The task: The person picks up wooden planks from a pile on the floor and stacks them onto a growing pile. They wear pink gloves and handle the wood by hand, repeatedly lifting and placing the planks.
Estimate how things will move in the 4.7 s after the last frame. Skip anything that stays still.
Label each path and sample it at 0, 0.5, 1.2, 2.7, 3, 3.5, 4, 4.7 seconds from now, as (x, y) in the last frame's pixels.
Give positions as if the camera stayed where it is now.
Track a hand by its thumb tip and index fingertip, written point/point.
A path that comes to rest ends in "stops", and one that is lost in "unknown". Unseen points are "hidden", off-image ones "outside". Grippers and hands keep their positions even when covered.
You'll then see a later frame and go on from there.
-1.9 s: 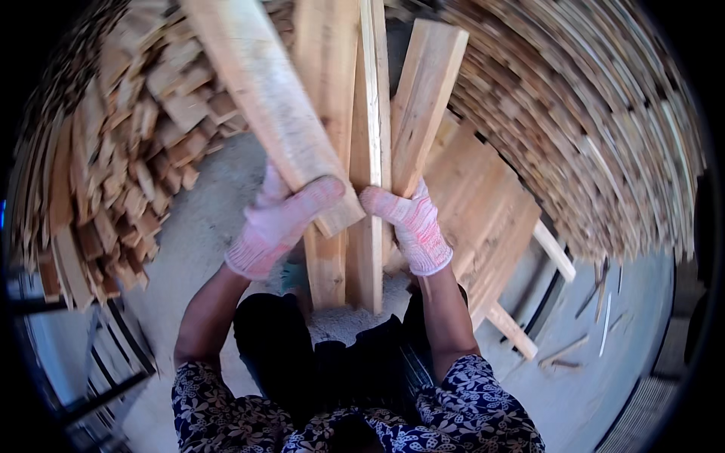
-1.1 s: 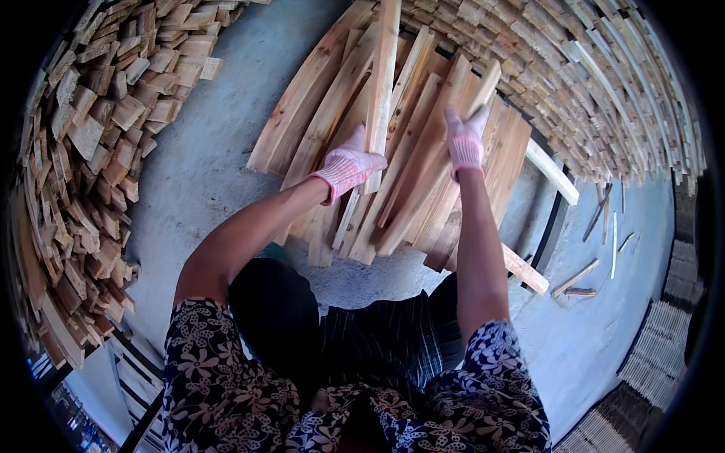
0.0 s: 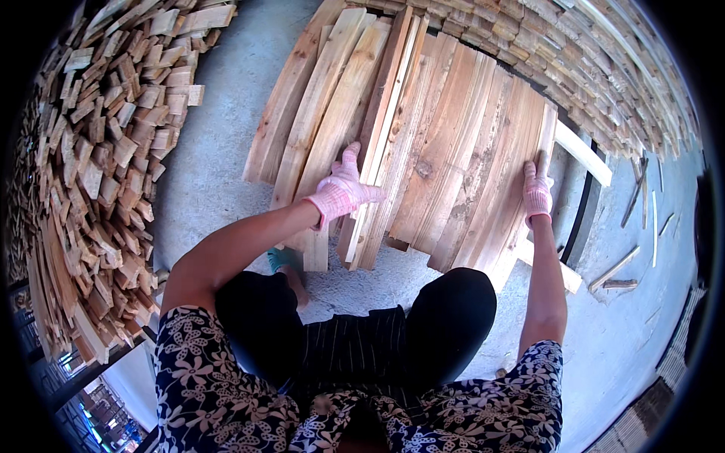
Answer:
pale wooden plank: (379, 113) (346, 148) (399, 138) (546, 197) (540, 185) (540, 175) (540, 175) hidden
knotty wooden plank: hidden hidden hidden (426, 150) (426, 150) (402, 158) (392, 117) (404, 32)
stacked wide wooden planks: hidden hidden hidden (355, 136) (355, 136) (354, 166) (307, 174) (341, 168)
thin orange-edged wooden plank: hidden hidden hidden (314, 136) (328, 135) (341, 146) (277, 162) (314, 162)
left hand: (379, 197)/(348, 145) (342, 156)/(347, 144) (417, 206)/(378, 157) (349, 147)/(304, 125) (350, 142)/(310, 118) (352, 147)/(330, 131) (296, 169)/(289, 156) (330, 177)/(313, 166)
right hand: (530, 161)/(544, 151) (393, 137)/(404, 109) (415, 102)/(430, 91) (543, 187)/(555, 178) (534, 163)/(539, 155) (387, 117)/(412, 92) (383, 114)/(387, 73) (422, 48)/(394, 25)

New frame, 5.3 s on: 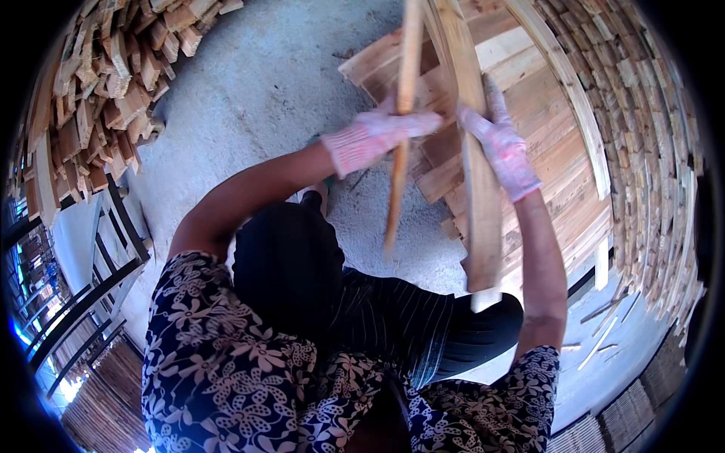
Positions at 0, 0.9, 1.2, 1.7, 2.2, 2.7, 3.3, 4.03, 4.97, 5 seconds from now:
stacked wide wooden planks: (478, 147) (458, 113) (439, 143) (432, 151) (434, 149) (447, 156) (447, 156) (456, 153) (434, 99) (434, 99)
thin orange-edged wooden plank: (403, 119) (337, 141) (359, 137) (355, 141) (394, 179) (373, 257) (379, 237) (447, 82) (474, 90) (474, 90)
left hand: (420, 133)/(423, 112) (361, 166)/(366, 172) (375, 161)/(382, 176) (371, 172)/(371, 184) (426, 213)/(430, 224) (389, 280)/(388, 278) (395, 239)/(394, 246) (452, 119)/(426, 93) (89, 249)/(92, 237) (72, 249)/(74, 239)
right hand: (459, 112)/(483, 80) (465, 161)/(471, 121) (454, 164)/(457, 129) (451, 160)/(454, 125) (438, 156)/(442, 122) (550, 254)/(567, 245) (512, 240)/(529, 210) (462, 164)/(456, 133) (211, 176)/(212, 134) (175, 160)/(181, 119)

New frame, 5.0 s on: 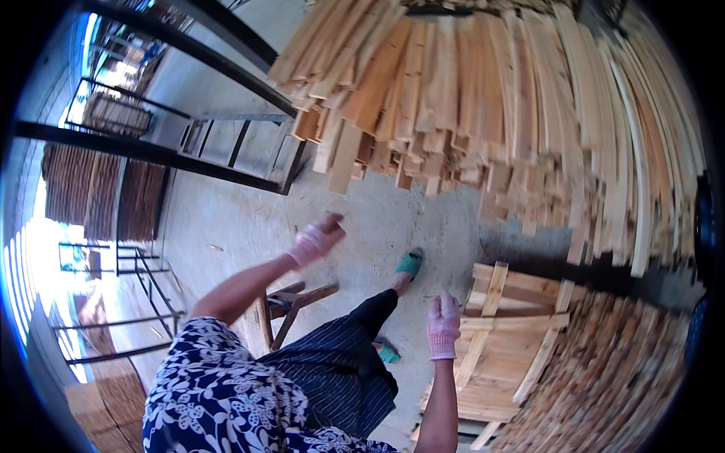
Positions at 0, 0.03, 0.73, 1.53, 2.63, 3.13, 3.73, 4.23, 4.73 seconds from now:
large bundle of wooden planks: (340, 51) (340, 51) (350, 39) (376, 63) (412, 182) (411, 198) (458, 376) (491, 369) (499, 351)
left hand: (344, 228)/(342, 216) (333, 214)/(331, 202) (363, 103)/(339, 96) (371, 75)/(352, 88) (368, 194)/(386, 199) (376, 208)/(396, 226) (417, 362)/(415, 363) (485, 365)/(508, 332) (485, 345)/(512, 322)
right hand: (434, 298)/(441, 284) (434, 288)/(441, 273) (365, 35)/(393, 57) (411, 70)/(414, 83) (472, 219)/(441, 216) (435, 219)/(433, 210) (430, 408)/(435, 396) (479, 374)/(479, 383) (439, 425)/(445, 427)

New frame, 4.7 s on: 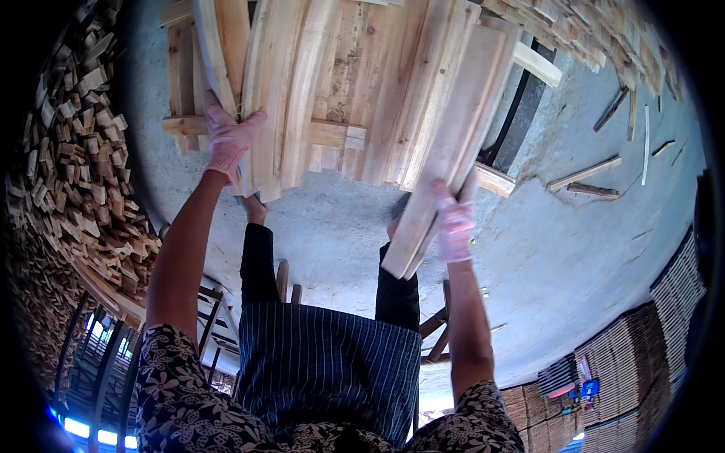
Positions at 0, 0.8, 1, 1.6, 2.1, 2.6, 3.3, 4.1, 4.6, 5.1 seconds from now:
large bundle of wooden planks: (272, 79) (263, 93) (259, 102) (296, 95) (305, 102) (306, 100) (285, 100) (292, 104) (269, 124) (290, 85)
pair of pale wooden planks: (455, 142) (499, 130) (503, 129) (453, 109) stops
narrow pale wooden planks: hidden hidden hidden hidden (316, 82) (333, 90) (519, 139) (503, 141) (482, 122) (482, 122)
pale wooden plank: hidden hidden hidden hidden hidden hidden hidden hidden (311, 91) (476, 175)
left hand: (259, 113)/(207, 92) (254, 107)/(202, 88) (249, 111)/(199, 95) (308, 147)/(257, 128) (310, 139)/(273, 116) (313, 134)/(275, 121) (308, 125)/(265, 106) (318, 125)/(275, 112) (288, 163)/(260, 142) (310, 108)/(274, 95)
right hand: (437, 180)/(463, 156) (492, 152)/(531, 143) (507, 135)/(537, 138) (381, 112)/(399, 79) (344, 97)/(367, 79) (308, 91)/(338, 67) (507, 142)/(541, 135) (505, 149)/(519, 130) (296, 102)/(327, 62) (461, 168)/(508, 151)

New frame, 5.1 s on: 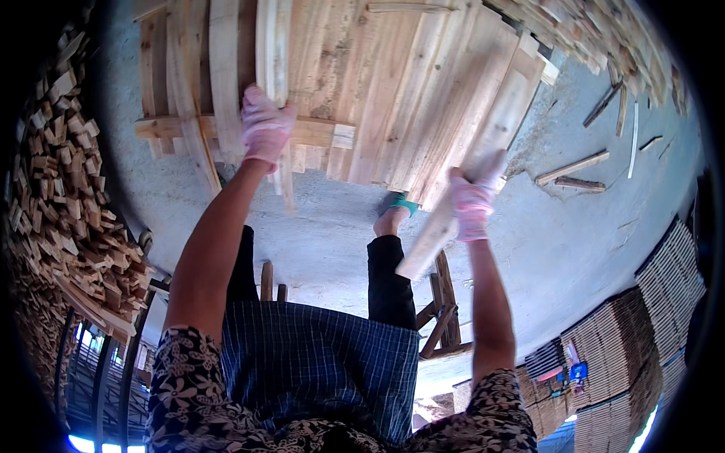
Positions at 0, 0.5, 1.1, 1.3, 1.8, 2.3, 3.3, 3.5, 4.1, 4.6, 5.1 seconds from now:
large bundle of wooden planks: (272, 79) (271, 76) (272, 62) (296, 71) (283, 62) (283, 71) (155, 106) (167, 92) (154, 50) (154, 64) (146, 87)
pale wooden plank: (470, 176) (504, 145) (508, 135) (508, 135) (508, 135) (508, 135) (508, 135) hidden hidden hidden hidden
pale wooden plank: hidden hidden (281, 102) (331, 105) (536, 156) (524, 141) (511, 139) hidden hidden hidden hidden
greyish wooden plank: (224, 74) (224, 74) (224, 74) (224, 74) (224, 74) (224, 74) (224, 74) (224, 74) (189, 71) (176, 59) (153, 96)
left hand: (293, 104)/(254, 90) (298, 101)/(252, 80) (266, 84)/(257, 73) (300, 100)/(269, 74) (315, 56)/(257, 34) (293, 80)/(290, 46) (165, 93)/(140, 70) (176, 89)/(152, 66) (164, 74)/(149, 50) (161, 76)/(153, 55) (154, 178)/(153, 162)
right hand: (455, 168)/(504, 152) (500, 140)/(522, 140) (276, 77)/(307, 40) (319, 97)/(357, 59) (532, 138)/(551, 127) (518, 121)/(533, 103) (439, 251)/(442, 233) (270, 93)/(276, 56) (187, 87)/(212, 34) (174, 64)/(191, 38) (158, 141)/(156, 120)

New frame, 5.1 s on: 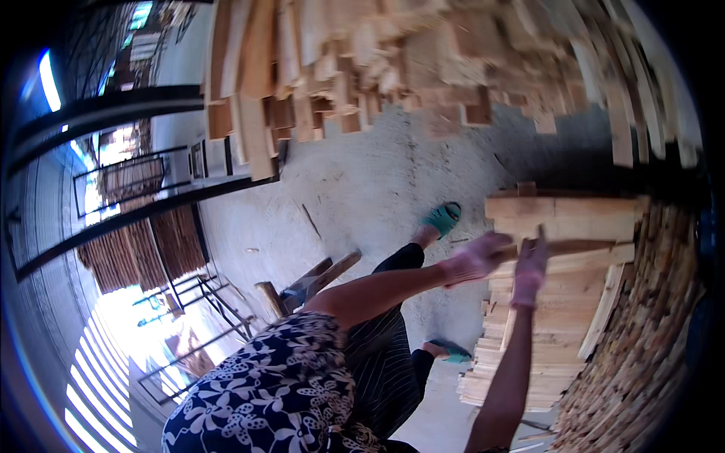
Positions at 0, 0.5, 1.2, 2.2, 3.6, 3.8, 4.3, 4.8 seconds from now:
small bundle of wooden planks: hidden (257, 96) (310, 153) (507, 250) (507, 337) (447, 358) (451, 355) (447, 361)
long yellowish wooden plank: (561, 258) (561, 258) (561, 258) (552, 265) (559, 393) (558, 397) (544, 417) (544, 417)
left hand: (503, 256)/(512, 240) (281, 142)/(245, 131) (301, 206)/(321, 197) (525, 262)/(520, 242) (514, 346)/(510, 331) (449, 363)/(448, 360) (454, 364)/(453, 360) (452, 361)/(452, 353)
right hand: (526, 240)/(539, 227) (353, 226)/(356, 201) (316, 238)/(349, 188) (533, 248)/(547, 267) (551, 378)/(566, 358) (553, 378)/(566, 363) (527, 384)/(541, 379) (496, 395)/(502, 401)

